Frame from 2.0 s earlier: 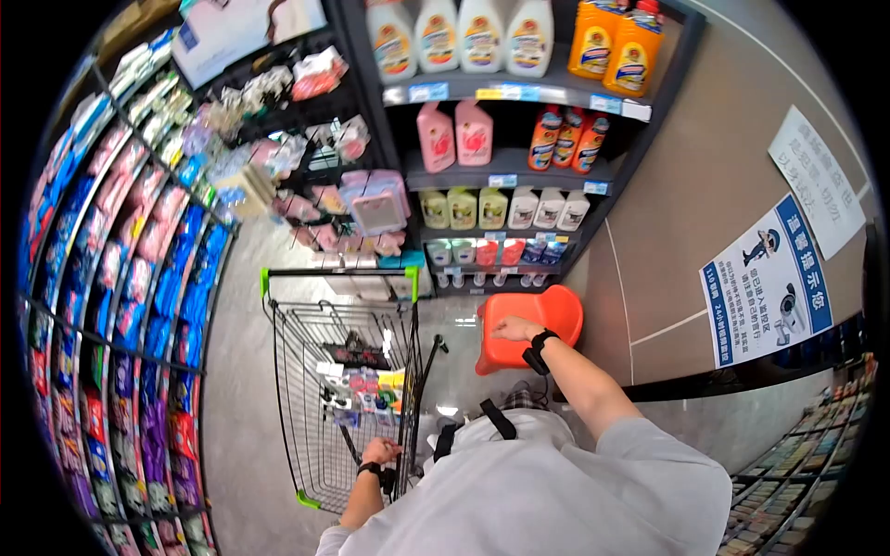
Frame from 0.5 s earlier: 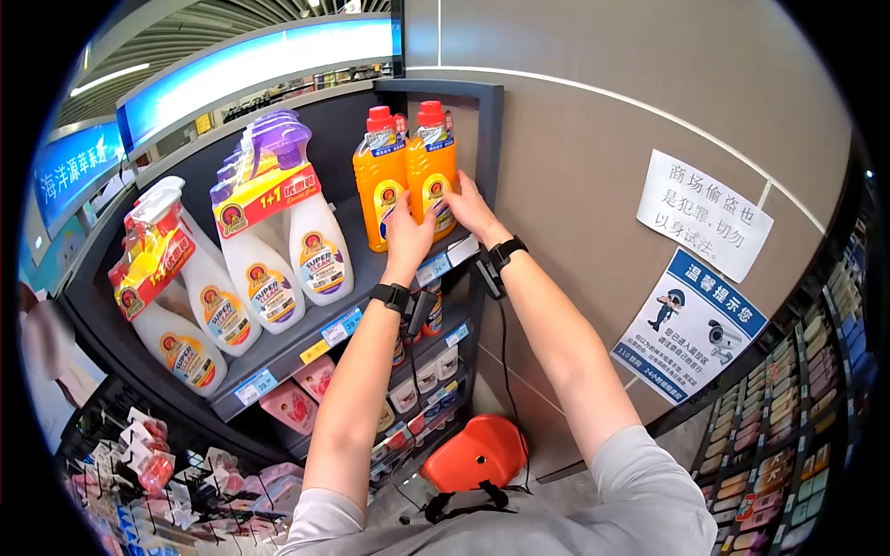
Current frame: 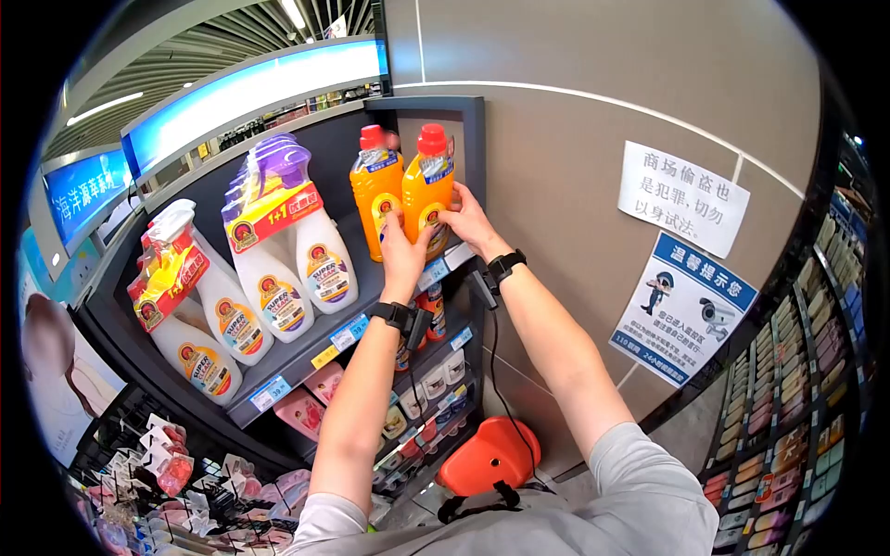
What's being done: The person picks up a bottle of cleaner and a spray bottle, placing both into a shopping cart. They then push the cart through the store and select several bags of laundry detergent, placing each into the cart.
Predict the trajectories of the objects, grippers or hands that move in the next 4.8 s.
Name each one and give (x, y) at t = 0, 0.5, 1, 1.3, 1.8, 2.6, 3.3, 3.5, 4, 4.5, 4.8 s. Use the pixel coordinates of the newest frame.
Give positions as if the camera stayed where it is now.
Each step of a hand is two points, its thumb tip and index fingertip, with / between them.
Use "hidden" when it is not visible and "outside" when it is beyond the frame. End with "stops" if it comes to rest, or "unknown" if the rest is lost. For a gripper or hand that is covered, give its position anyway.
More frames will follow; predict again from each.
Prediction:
orange cleaner bottle with red cap: (427, 195) (465, 249) (471, 477) outside outside outside outside outside outside outside outside
left hand: (431, 226)/(402, 206) (490, 280)/(456, 260) (505, 483)/(474, 480) outside outside outside outside outside outside outside outside
right hand: (438, 211)/(449, 179) (499, 262)/(492, 206) (493, 467)/(470, 444) outside outside outside outside outside outside outside outside

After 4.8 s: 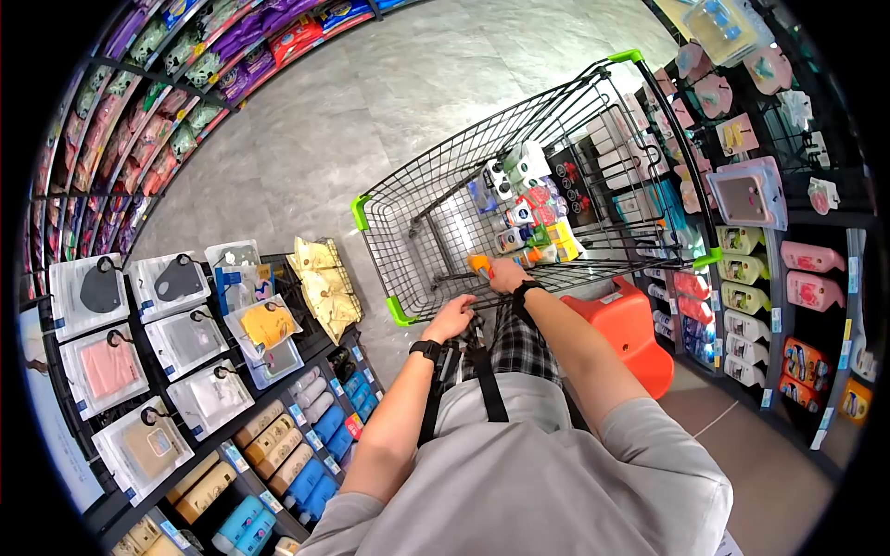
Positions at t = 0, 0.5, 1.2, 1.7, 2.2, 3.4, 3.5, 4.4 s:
orange cleaner bottle with red cap: (481, 264) (462, 257) (445, 266) (439, 270) stops
left hand: (472, 308)/(473, 294) (446, 300)/(448, 284) (410, 313)/(404, 298) (485, 293)/(490, 287) (677, 375)/(678, 366) unknown
right hand: (493, 275)/(491, 264) (445, 279)/(447, 278) (434, 295)/(420, 287) (535, 297)/(534, 280) (667, 390)/(672, 379) unknown

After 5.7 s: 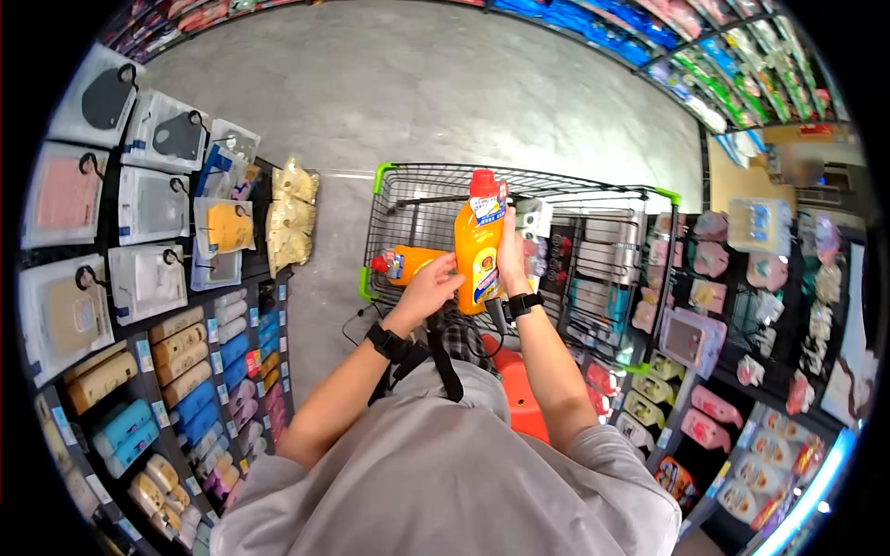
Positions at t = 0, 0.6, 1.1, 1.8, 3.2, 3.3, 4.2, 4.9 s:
orange cleaner bottle with red cap: (412, 264) (413, 265) (421, 265) (437, 254) (438, 267) stops
orange cleaner bottle with red cap: (478, 247) (456, 250) (485, 244) (492, 250) (430, 237) (431, 233) (438, 243) (438, 243)
left hand: (463, 271)/(458, 252) (390, 267)/(375, 252) (394, 270)/(385, 251) (417, 241)/(412, 235) (403, 233)/(404, 240) (400, 233)/(404, 241) (444, 284)/(444, 281) (538, 396)/(540, 386)
right hand: (514, 205)/(486, 219) (470, 214)/(466, 235) (503, 211)/(489, 227) (514, 220)/(496, 229) (419, 222)/(434, 221) (418, 220)/(429, 216) (527, 258)/(521, 258) (567, 406)/(563, 395)

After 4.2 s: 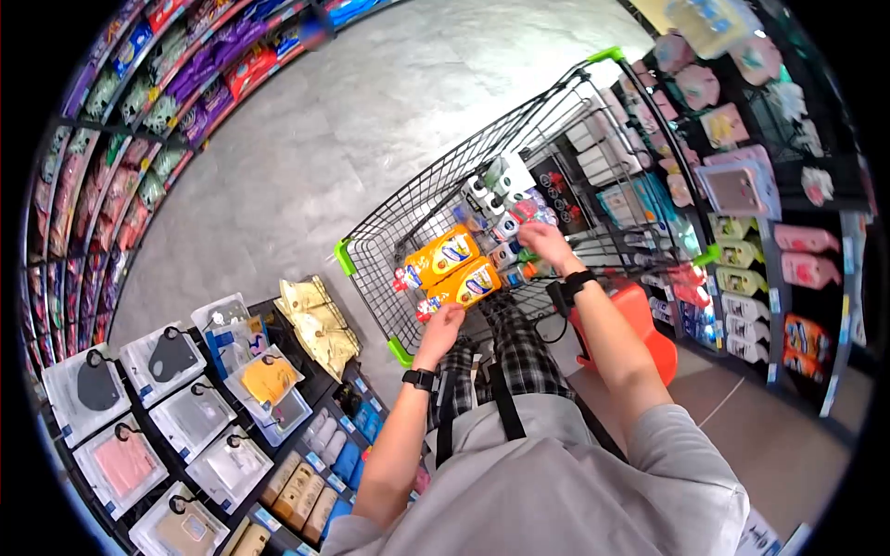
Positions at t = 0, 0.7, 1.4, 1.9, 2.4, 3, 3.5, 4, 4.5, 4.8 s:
white spray twin pack with purple trigger: hidden hidden hidden hidden hidden hidden (734, 404) (548, 433) (419, 350) (401, 275)
left hand: (461, 310)/(462, 305) (618, 360)/(616, 346) (826, 374)/(832, 357) unknown
right hand: (520, 229)/(516, 230) (654, 353)/(644, 343) (812, 398)/(812, 387) (862, 352)/(865, 352) unknown

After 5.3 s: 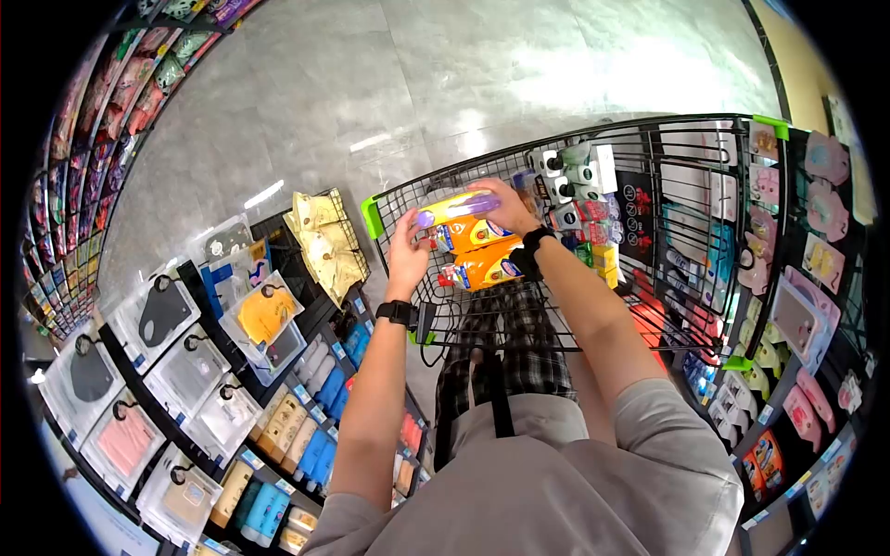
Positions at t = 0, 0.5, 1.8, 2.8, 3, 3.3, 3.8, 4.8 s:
white spray twin pack with purple trigger: (456, 210) (467, 217) stops
left hand: (428, 238)/(416, 206) (439, 249)/(427, 216) (658, 460)/(670, 445) unknown
right hand: (473, 211)/(470, 186) (485, 221)/(488, 181) (654, 451)/(663, 439) unknown

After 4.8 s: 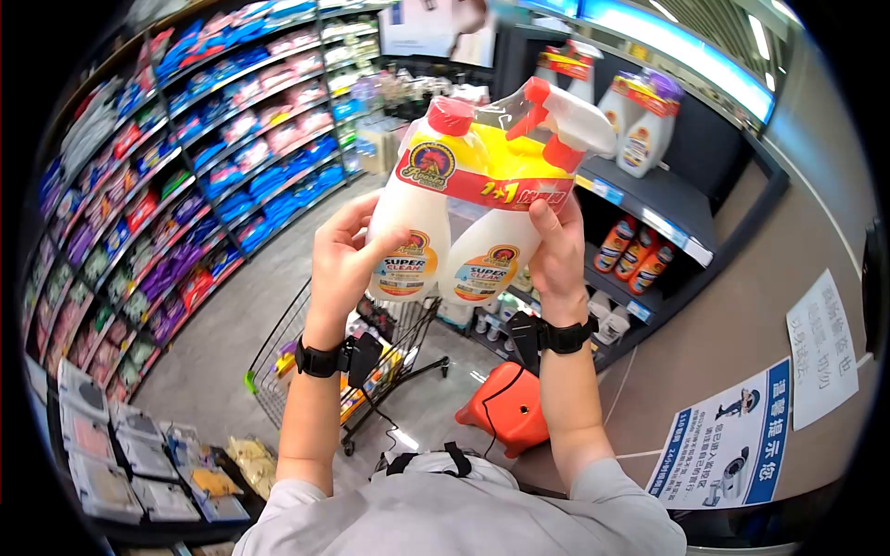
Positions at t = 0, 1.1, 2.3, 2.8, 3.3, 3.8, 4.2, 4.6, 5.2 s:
white spray twin pack with red caps: (470, 202) (201, 346) (277, 342) (282, 352) (283, 351) (283, 351) (283, 351) hidden hidden
left hand: (405, 227)/(394, 188) (194, 372)/(183, 358) (265, 363)/(267, 363) (267, 369)/(273, 371) (272, 409)/(275, 412) (315, 528)/(317, 529) outside (445, 548)/(446, 548) (477, 539)/(476, 534)
right hand: (536, 198)/(534, 161) (218, 347)/(204, 322) (289, 339)/(283, 333) (302, 347)/(299, 342) (325, 363)/(329, 366) (302, 424)/(308, 421) (310, 465)/(313, 461) (279, 508)/(283, 507) outside

